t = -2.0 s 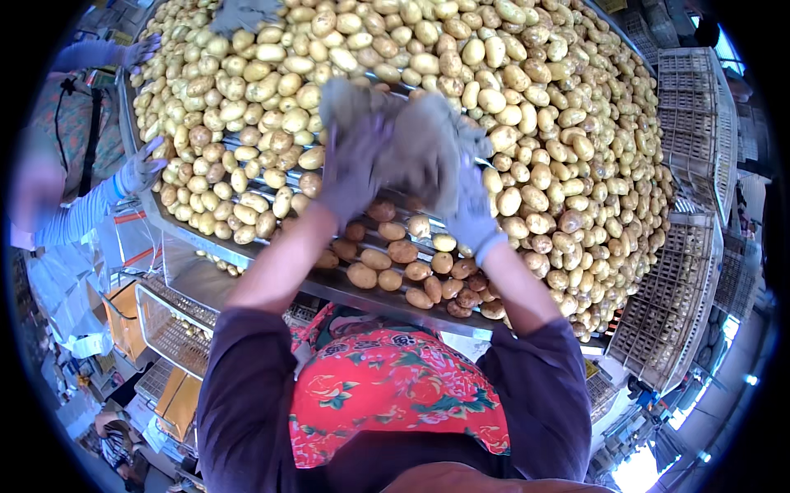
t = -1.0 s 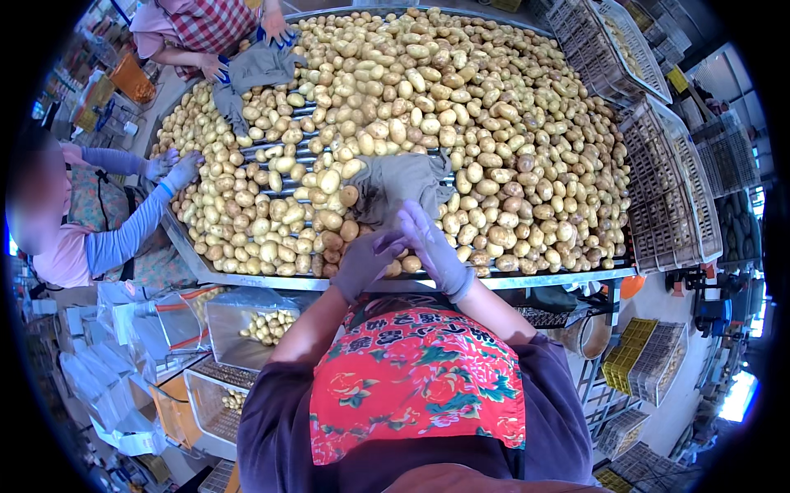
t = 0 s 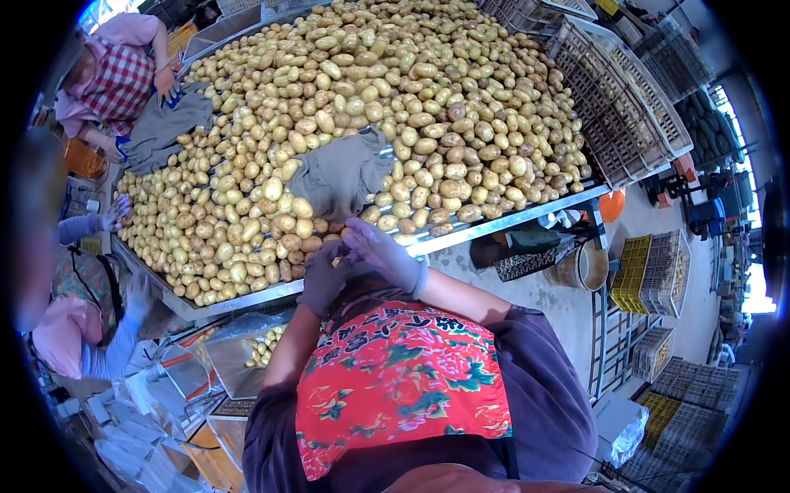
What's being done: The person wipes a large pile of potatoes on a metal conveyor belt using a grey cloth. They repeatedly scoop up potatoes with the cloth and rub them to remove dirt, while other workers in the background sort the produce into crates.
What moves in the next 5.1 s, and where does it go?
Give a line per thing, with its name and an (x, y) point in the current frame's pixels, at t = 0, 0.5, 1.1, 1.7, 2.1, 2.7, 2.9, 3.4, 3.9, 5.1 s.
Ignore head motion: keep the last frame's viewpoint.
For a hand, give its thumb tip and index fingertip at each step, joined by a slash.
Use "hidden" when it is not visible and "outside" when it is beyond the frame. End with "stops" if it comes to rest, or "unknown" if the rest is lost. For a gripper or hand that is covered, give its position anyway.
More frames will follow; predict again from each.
grey cloth: (341, 174) (341, 174) (341, 174) (341, 174) (341, 174) (341, 174) (341, 174) (341, 174) (324, 181) (378, 71)
left hand: (350, 258)/(345, 249) (396, 235)/(391, 224) (427, 214)/(421, 197) (419, 194)/(415, 180) (413, 200)/(406, 186) (412, 208)/(405, 192) (411, 211)/(404, 196) (328, 194)/(341, 180) (257, 441)/(260, 438) (347, 134)/(337, 109)
right hand: (344, 236)/(342, 231) (400, 218)/(392, 200) (410, 135)/(420, 105) (445, 82)/(445, 78) (443, 89)/(438, 75) (445, 94)/(440, 77) (439, 97)/(437, 83) (382, 173)/(360, 147) (343, 200)/(328, 194) (372, 74)/(377, 45)

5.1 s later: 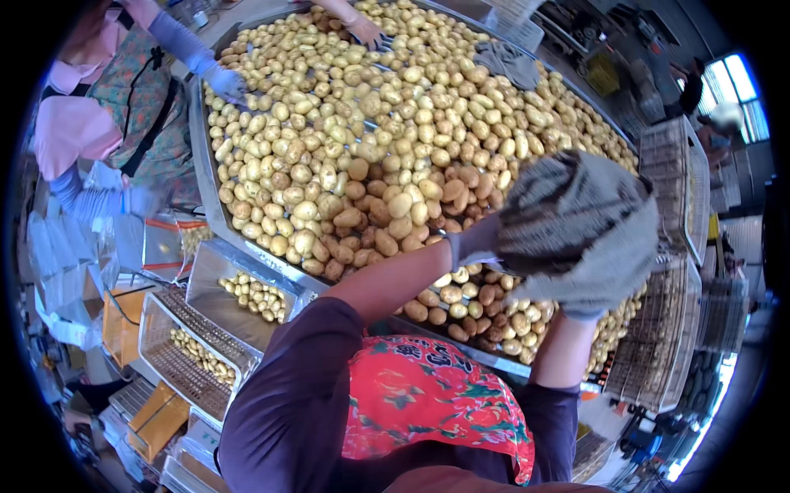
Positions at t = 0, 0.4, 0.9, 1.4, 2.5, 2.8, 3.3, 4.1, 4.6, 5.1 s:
grey cloth: (580, 228) (456, 213) (443, 163) (418, 121) (449, 178) (363, 205) (422, 181) (456, 215) (432, 233) (495, 153)
left hand: (510, 236)/(519, 207) (432, 204)/(436, 163) (417, 143)/(423, 130) (401, 81)/(424, 78) (410, 156)/(404, 136) (312, 179)/(305, 152) (369, 153)/(368, 134) (445, 239)/(457, 210) (439, 266)/(451, 247) (489, 136)/(495, 111)
right hand: (586, 245)/(602, 218) (512, 232)/(534, 194) (463, 172)/(468, 150) (569, 179)/(575, 146) (445, 203)/(447, 191) (395, 239)/(399, 211) (449, 191)/(443, 171) (476, 248)/(479, 223) (466, 303)/(474, 285) (549, 181)/(554, 166)

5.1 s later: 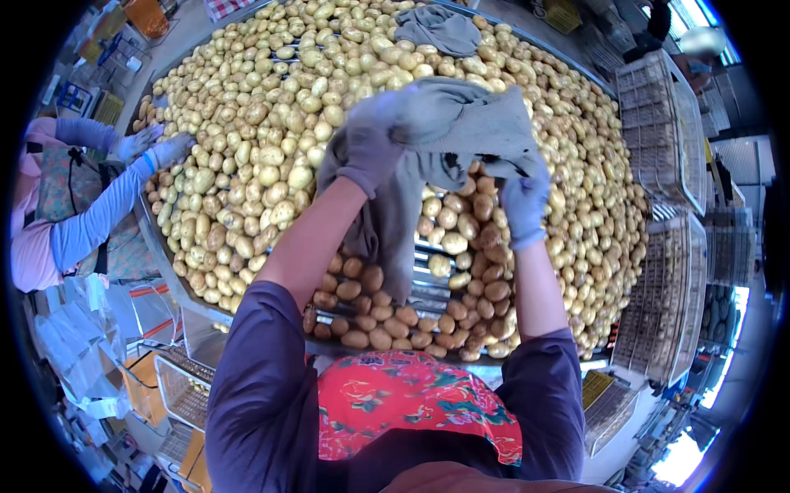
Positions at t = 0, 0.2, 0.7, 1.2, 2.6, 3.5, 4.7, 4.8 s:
grey cloth: (432, 145) (420, 160) (398, 186) (581, 216) (376, 254) (366, 218) (389, 267) (391, 264)
left hand: (413, 134)/(414, 101) (415, 139)/(423, 112) (404, 215)/(400, 182) (426, 238)/(386, 179) (359, 231)/(373, 209) (375, 242)/(380, 213) (385, 261)/(390, 252) (381, 253)/(386, 245)
right hand: (502, 169)/(507, 149) (452, 148)/(467, 119) (433, 214)/(438, 188) (635, 200)/(611, 164) (410, 256)/(404, 232) (411, 246)/(418, 215) (419, 289)/(423, 267) (419, 281)/(423, 260)

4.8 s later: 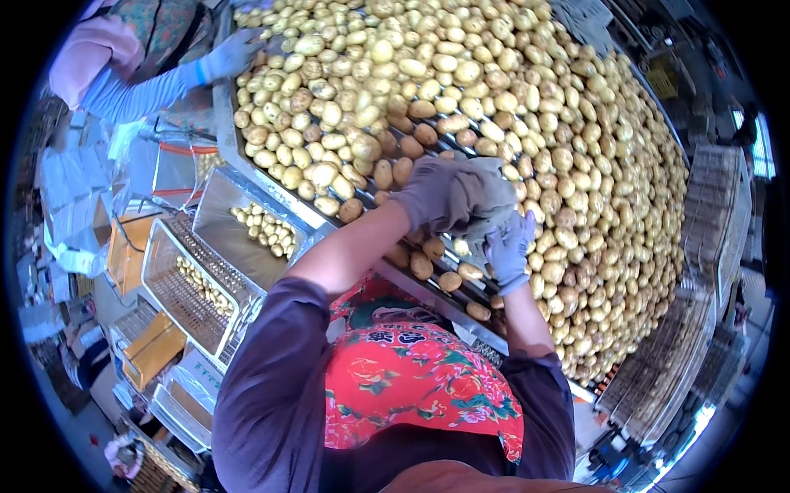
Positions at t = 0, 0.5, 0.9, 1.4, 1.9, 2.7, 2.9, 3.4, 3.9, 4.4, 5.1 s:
grey cloth: (478, 197) (371, 111) (405, 154) (373, 102) (389, 134) (360, 85) (360, 85) (384, 121) (537, 241) (588, 308) (558, 238)
left hand: (466, 186)/(472, 182) (356, 68)/(353, 40) (383, 139)/(395, 114) (346, 40)/(345, 13) (378, 121)/(377, 86) (452, 158)/(481, 121) (451, 163)/(479, 127) (355, 116)/(357, 93) (544, 202)/(532, 192) (550, 318)/(580, 276) (532, 232)/(549, 222)
right hand: (487, 230)/(498, 213) (369, 180)/(379, 138) (431, 209)/(430, 176) (387, 148)/(397, 126) (438, 160)/(452, 135) (436, 164)/(442, 161) (430, 167)/(439, 163) (419, 189)/(432, 162) (481, 229)/(516, 189) (561, 329)/(585, 305) (531, 261)/(542, 233)

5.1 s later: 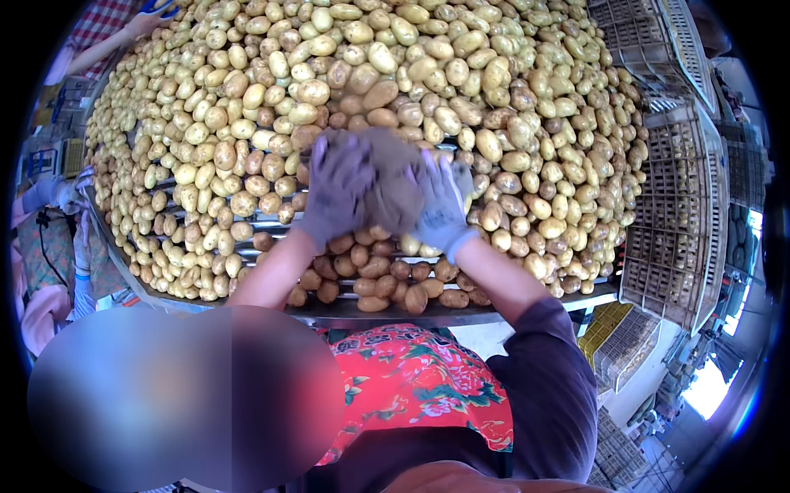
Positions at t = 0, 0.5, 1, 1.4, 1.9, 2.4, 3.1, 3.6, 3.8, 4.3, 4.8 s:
grey cloth: (391, 179) (375, 254) (379, 274) (349, 173) (284, 177) (266, 121) (310, 259) (291, 249) (197, 233) (212, 180) (324, 380)
left hand: (368, 189)/(376, 166) (362, 260)/(375, 239) (370, 311)/(382, 287) (377, 215)/(378, 183) (277, 166)/(263, 129) (267, 122)/(266, 93) (304, 279)/(310, 257) (293, 253)/(293, 225) (186, 230)/(166, 205) (209, 177)/(195, 163) (101, 252)/(93, 164)
right hand: (413, 206)/(406, 168) (413, 256)/(407, 214) (423, 300)/(412, 278) (417, 201)/(402, 163) (341, 180)/(332, 140) (304, 161)/(303, 119) (378, 273)/(353, 264) (334, 247)/(307, 224) (274, 243)/(245, 209) (245, 202)/(222, 180) (482, 375)/(504, 269)

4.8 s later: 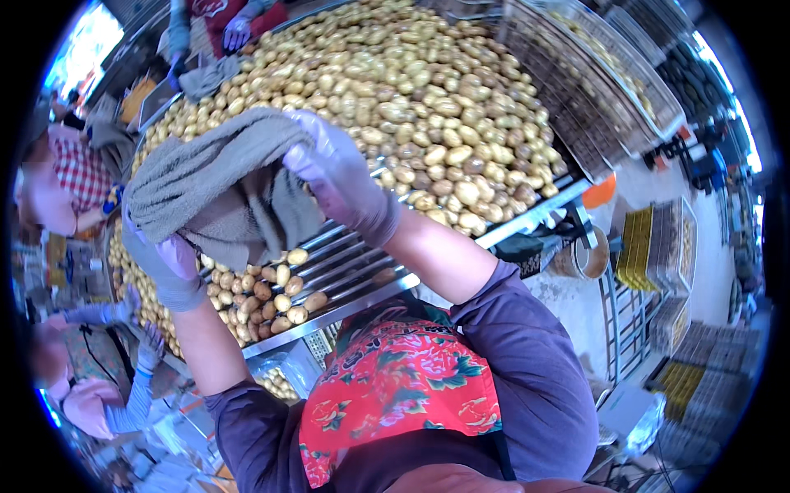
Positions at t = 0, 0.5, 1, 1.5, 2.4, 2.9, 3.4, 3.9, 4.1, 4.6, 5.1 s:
grey cloth: (228, 185) (370, 130) (676, 282) (690, 328) (659, 279) (642, 271) (681, 263) (653, 260) (639, 257) (631, 255) (648, 241)
left hand: (155, 199)/(151, 176) (384, 72)/outside (665, 185)/(696, 133) (693, 286)/(687, 299) (669, 269)/(669, 290) (646, 277)/(649, 269) (680, 245)/(693, 261) (663, 260)/(658, 265) (644, 264)/(642, 262) (633, 271)/(632, 263) (659, 240)/(653, 240)
right hand: (281, 153)/(273, 120) (364, 235)/(340, 157) (707, 319)/(716, 325) (716, 323)/(726, 328) (682, 266)/(677, 253) (652, 254)/(650, 253) (689, 259)/(682, 233) (659, 240)/(657, 236) (643, 237)/(640, 238) (636, 240)/(633, 242) (652, 257)/(643, 248)

